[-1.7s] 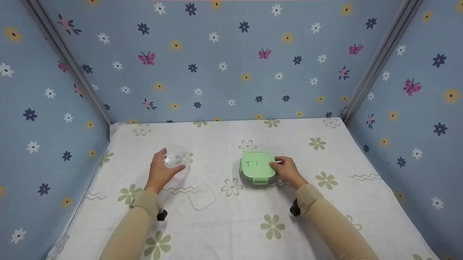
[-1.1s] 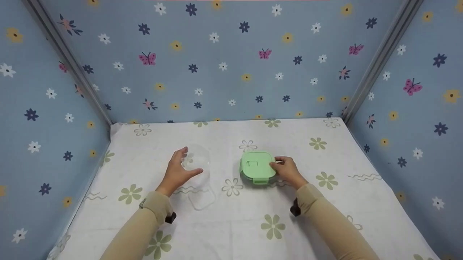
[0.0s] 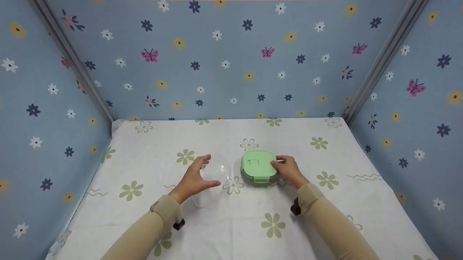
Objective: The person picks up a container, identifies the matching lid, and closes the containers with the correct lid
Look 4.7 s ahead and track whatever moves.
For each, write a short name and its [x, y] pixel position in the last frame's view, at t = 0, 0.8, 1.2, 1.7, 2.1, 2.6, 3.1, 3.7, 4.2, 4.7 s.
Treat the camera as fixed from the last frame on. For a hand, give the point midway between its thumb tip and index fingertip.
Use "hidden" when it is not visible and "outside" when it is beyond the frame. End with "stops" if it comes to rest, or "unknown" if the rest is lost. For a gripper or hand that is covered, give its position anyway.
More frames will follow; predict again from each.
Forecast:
clear plastic container: [216, 172] [229, 185] [235, 191] [241, 197] [243, 203] [245, 206] stops
left hand: [212, 165] [225, 180] [231, 186] [237, 193] [239, 198] [240, 200] [239, 203] [238, 202] [237, 201] [228, 194]

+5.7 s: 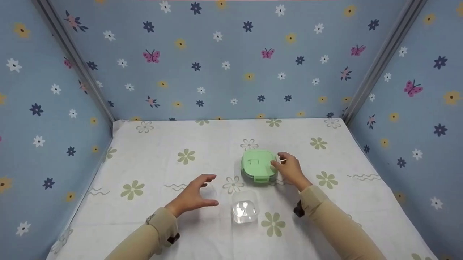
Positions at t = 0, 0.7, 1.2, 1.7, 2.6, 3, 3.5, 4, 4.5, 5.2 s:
left hand: [213, 185] [204, 182] [201, 184] [200, 185] [197, 186] stops
right hand: [270, 155] [265, 160] [260, 168] [255, 179] [252, 194] [250, 197] [248, 199] stops

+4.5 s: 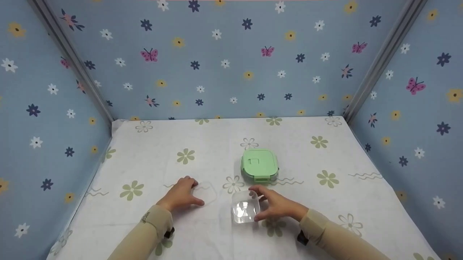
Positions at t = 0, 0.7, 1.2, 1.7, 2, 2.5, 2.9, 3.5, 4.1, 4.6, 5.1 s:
translucent plastic lid: [204, 194] [204, 194] [204, 194] [205, 193] [206, 192] [208, 189] [211, 187] [215, 184] [220, 182] [222, 181] [226, 182]
left hand: [197, 191] [197, 189] [197, 185] [199, 184] [201, 184] [203, 181] [205, 180] [208, 176] [211, 173] [212, 173] [217, 174]
right hand: [246, 199] [246, 200] [246, 200] [246, 200] [246, 200] [246, 200] [246, 200] [246, 200] [246, 200] [246, 198] [247, 189]

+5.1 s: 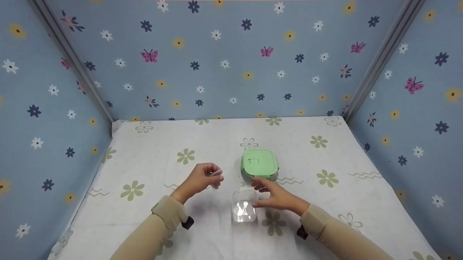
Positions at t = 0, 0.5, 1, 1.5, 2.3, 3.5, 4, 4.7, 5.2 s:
translucent plastic lid: [226, 181] [234, 183] [240, 185] [244, 188] [245, 188] [244, 199] stops
left hand: [217, 174] [224, 176] [232, 179] [236, 181] [232, 175] [230, 185] [231, 188] stops
right hand: [247, 188] [249, 177] [247, 174] [246, 175] [248, 176] [248, 186] stops

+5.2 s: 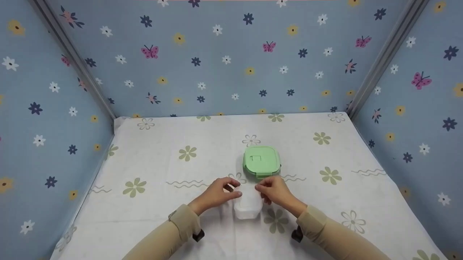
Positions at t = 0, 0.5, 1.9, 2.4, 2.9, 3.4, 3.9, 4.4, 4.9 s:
left hand: [236, 186] [237, 194] stops
right hand: [251, 186] [247, 184] [245, 196] stops

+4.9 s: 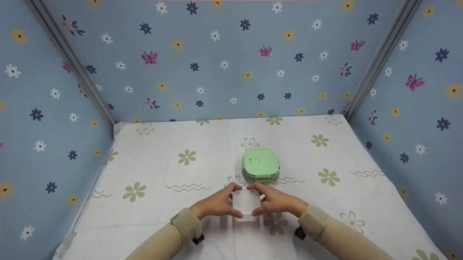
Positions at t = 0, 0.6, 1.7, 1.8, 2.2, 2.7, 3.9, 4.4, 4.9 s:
left hand: [238, 199] [236, 198] [234, 192] [235, 192] [234, 193] [234, 189] stops
right hand: [244, 196] [247, 196] [248, 190] [248, 190] [248, 191] [247, 189] [244, 186] [247, 185] unknown

